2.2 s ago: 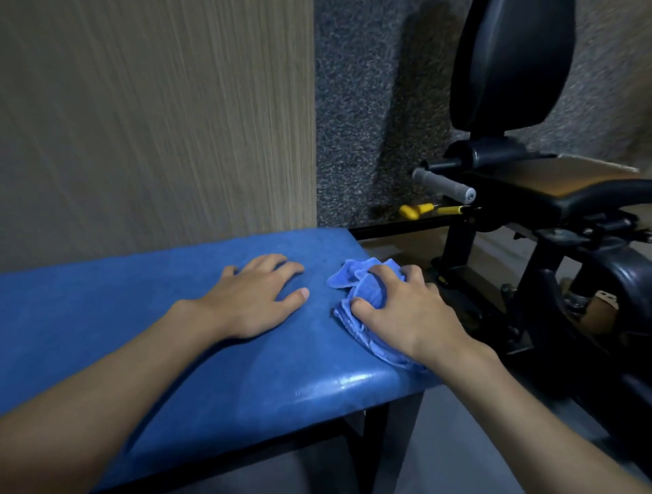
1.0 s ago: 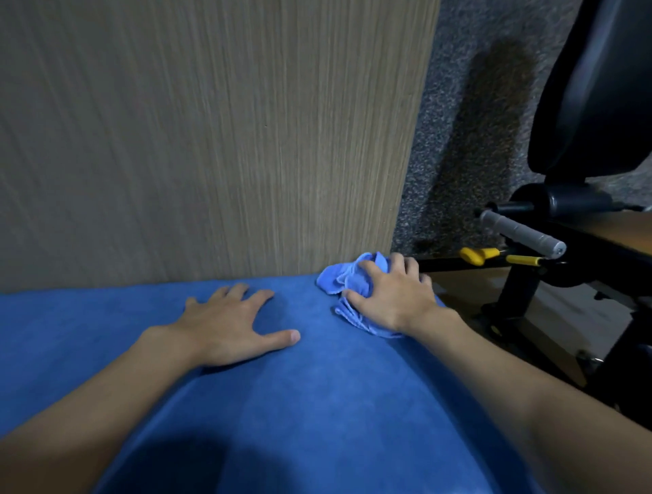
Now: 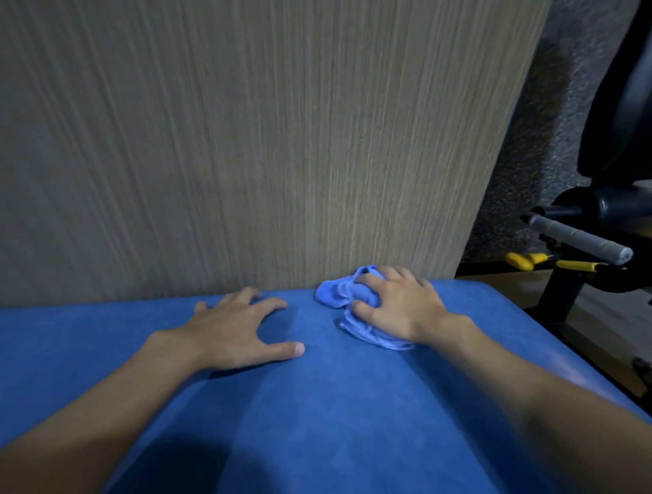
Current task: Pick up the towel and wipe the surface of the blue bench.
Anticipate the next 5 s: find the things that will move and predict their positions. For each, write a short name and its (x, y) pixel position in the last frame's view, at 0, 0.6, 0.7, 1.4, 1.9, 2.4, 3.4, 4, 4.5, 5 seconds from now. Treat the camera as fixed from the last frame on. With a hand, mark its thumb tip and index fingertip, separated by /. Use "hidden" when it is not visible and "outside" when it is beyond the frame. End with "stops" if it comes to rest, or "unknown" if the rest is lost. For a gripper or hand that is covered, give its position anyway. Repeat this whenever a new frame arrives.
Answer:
blue towel: (363, 306) (323, 313) (333, 312) (291, 312) (262, 317) (215, 318) (63, 330) outside outside outside
left hand: (305, 348)/(288, 303) (274, 310)/(273, 274) (316, 289)/(310, 259) (335, 299)/(325, 277) (291, 300)/(297, 274) (248, 304)/(256, 279) (84, 313)/(114, 285) outside/(27, 288) outside outside
right hand: (353, 302)/(355, 281) (313, 285)/(312, 266) (366, 268)/(363, 256) (378, 303)/(375, 286) (348, 297)/(343, 277) (286, 315)/(289, 292) (130, 307)/(134, 282) (36, 329)/(44, 305) outside outside

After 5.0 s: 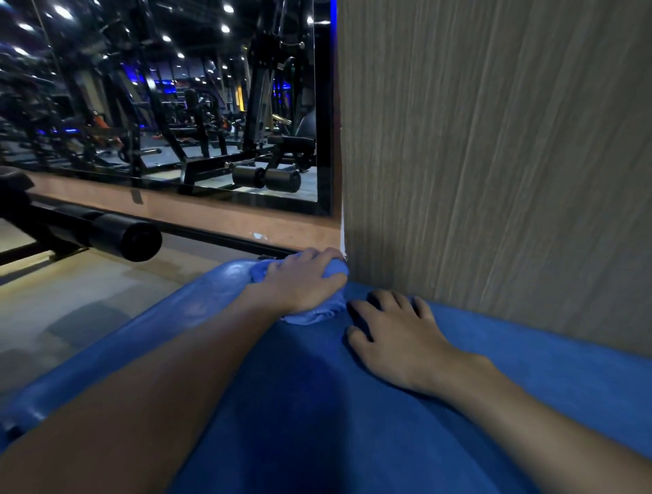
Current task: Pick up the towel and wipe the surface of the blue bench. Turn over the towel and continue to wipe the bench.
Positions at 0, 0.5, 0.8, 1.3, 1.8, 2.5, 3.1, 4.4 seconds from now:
blue towel: (308, 291) (271, 271) (235, 274) (141, 334) (135, 411) (281, 417) outside outside
left hand: (339, 272)/(341, 258) (294, 250)/(292, 248) (244, 255)/(238, 243) (141, 313)/(136, 293) (173, 394)/(161, 335) (259, 436)/(232, 270) unknown
right hand: (348, 324)/(350, 307) (289, 317)/(306, 315) (244, 340)/(267, 332) (213, 391)/(235, 389) (217, 449)/(238, 405) (281, 352)/(284, 333) unknown

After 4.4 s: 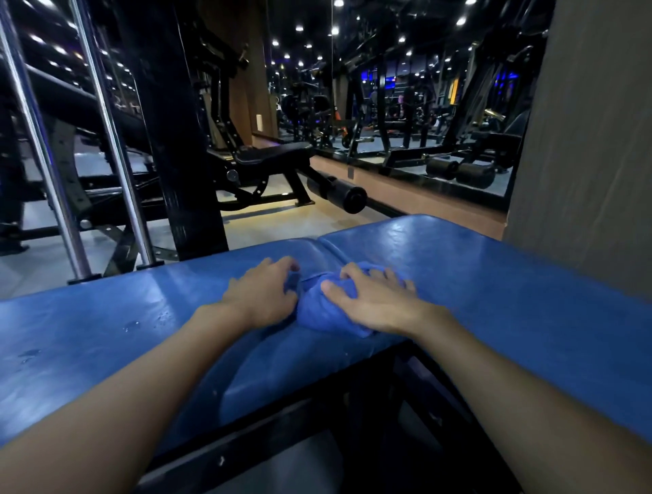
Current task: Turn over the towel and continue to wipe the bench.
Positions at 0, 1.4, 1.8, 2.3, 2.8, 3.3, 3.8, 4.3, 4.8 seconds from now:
blue towel: (336, 304) (295, 251) (319, 271) (345, 307) (294, 250) (314, 275) (316, 294) (278, 248) (319, 296)
left hand: (293, 293)/(296, 272) (265, 301)/(263, 275) (266, 302)/(261, 279) (265, 311)/(253, 284) (264, 316)/(257, 279) (265, 316)/(255, 280) (248, 321)/(243, 286) stops
right hand: (325, 282)/(339, 285) (285, 238)/(287, 254) (303, 270)/(306, 263) (320, 311)/(328, 282) (278, 249)/(289, 261) (300, 279)/(300, 274) (294, 305)/(298, 281) (265, 247)/(274, 256) (301, 312)/(302, 290)

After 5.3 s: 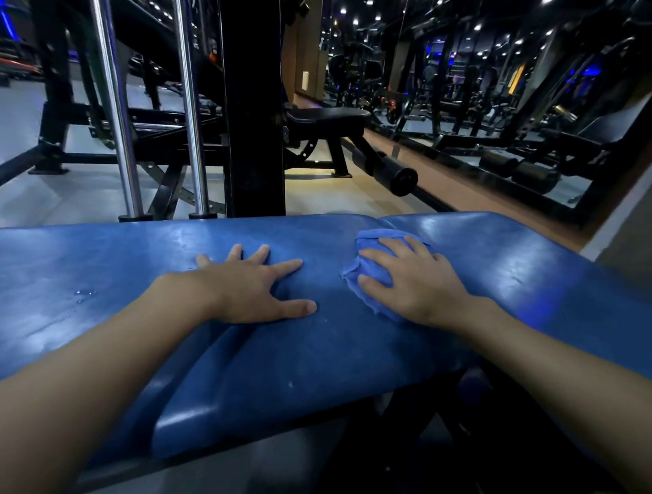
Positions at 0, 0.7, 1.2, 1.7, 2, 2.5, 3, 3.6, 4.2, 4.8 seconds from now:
blue towel: (383, 271) (359, 244) (397, 316) (331, 224) (337, 231) (385, 324) (334, 243) (330, 243) (363, 309) (304, 220)
left hand: (317, 307)/(302, 259) (316, 309)/(303, 262) (295, 301)/(284, 258) (293, 309)/(287, 263) (297, 310)/(287, 265) (281, 312)/(270, 265) (271, 320)/(266, 267) (268, 321)/(266, 267) (284, 335)/(264, 277) (251, 314)/(255, 267)
right hand: (364, 273)/(361, 259) (352, 248)/(358, 257) (377, 324)/(371, 281) (316, 223)/(333, 233) (329, 233)/(327, 242) (361, 347)/(354, 288) (307, 251)/(310, 231) (309, 255)/(309, 240) (334, 331)/(330, 282) (285, 222)/(288, 221)

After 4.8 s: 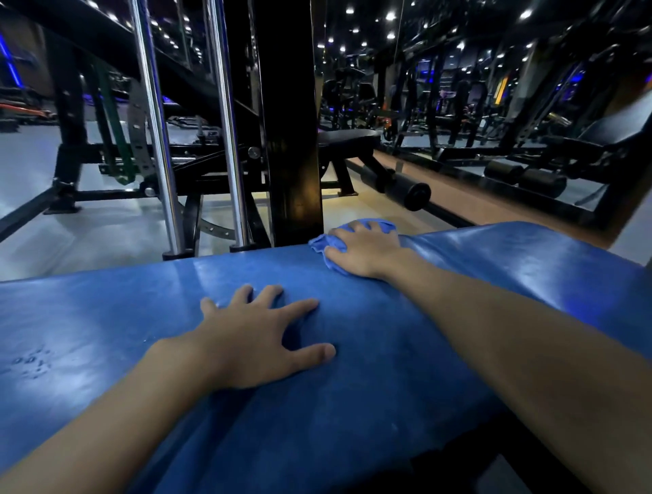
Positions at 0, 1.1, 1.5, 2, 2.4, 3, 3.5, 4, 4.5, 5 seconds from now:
blue towel: (350, 244) (380, 294) (343, 249) (395, 324) (390, 324) (336, 250) (391, 348) (327, 264) (330, 275) (353, 341)
left hand: (332, 351)/(316, 298) (316, 382)/(303, 317) (310, 381)/(305, 313) (310, 377)/(302, 317) (295, 369)/(284, 311) (296, 372)/(286, 312) (287, 363)/(279, 313) (254, 365)/(251, 306) (253, 363)/(251, 310) (237, 362)/(233, 310)
right hand: (334, 249)/(332, 247) (357, 296)/(353, 287) (327, 248)/(338, 261) (374, 339)/(366, 305) (361, 343)/(353, 303) (317, 255)/(318, 252) (372, 387)/(355, 318) (307, 270)/(308, 267) (313, 288)/(312, 273) (318, 364)/(319, 314)

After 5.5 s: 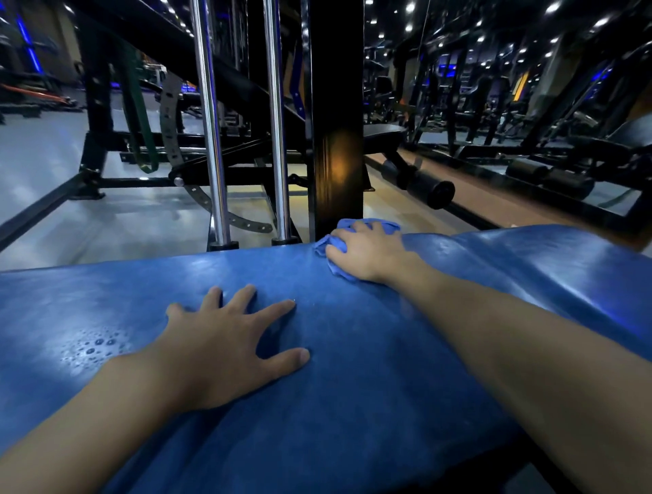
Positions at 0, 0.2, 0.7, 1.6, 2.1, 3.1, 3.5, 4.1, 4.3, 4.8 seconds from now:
blue towel: (352, 247) (365, 262) (426, 374) (358, 267) (411, 383) (394, 367) (395, 346) (398, 315) (382, 290) (375, 281)
left hand: (310, 356)/(292, 291) (313, 359)/(293, 296) (304, 345)/(289, 296) (308, 359)/(294, 298) (333, 362)/(337, 299) (388, 240)/(374, 260) (405, 229)/(371, 234) (375, 283)/(341, 207) (343, 221)/(336, 205) (346, 262)/(328, 205)
right hand: (336, 247)/(333, 250) (350, 269)/(349, 268) (394, 399)/(378, 327) (341, 278)/(341, 267) (416, 409)/(404, 314) (424, 271)/(415, 308) (415, 257)/(406, 300) (426, 215)/(402, 221) (433, 197)/(412, 199) (431, 245)/(423, 253)

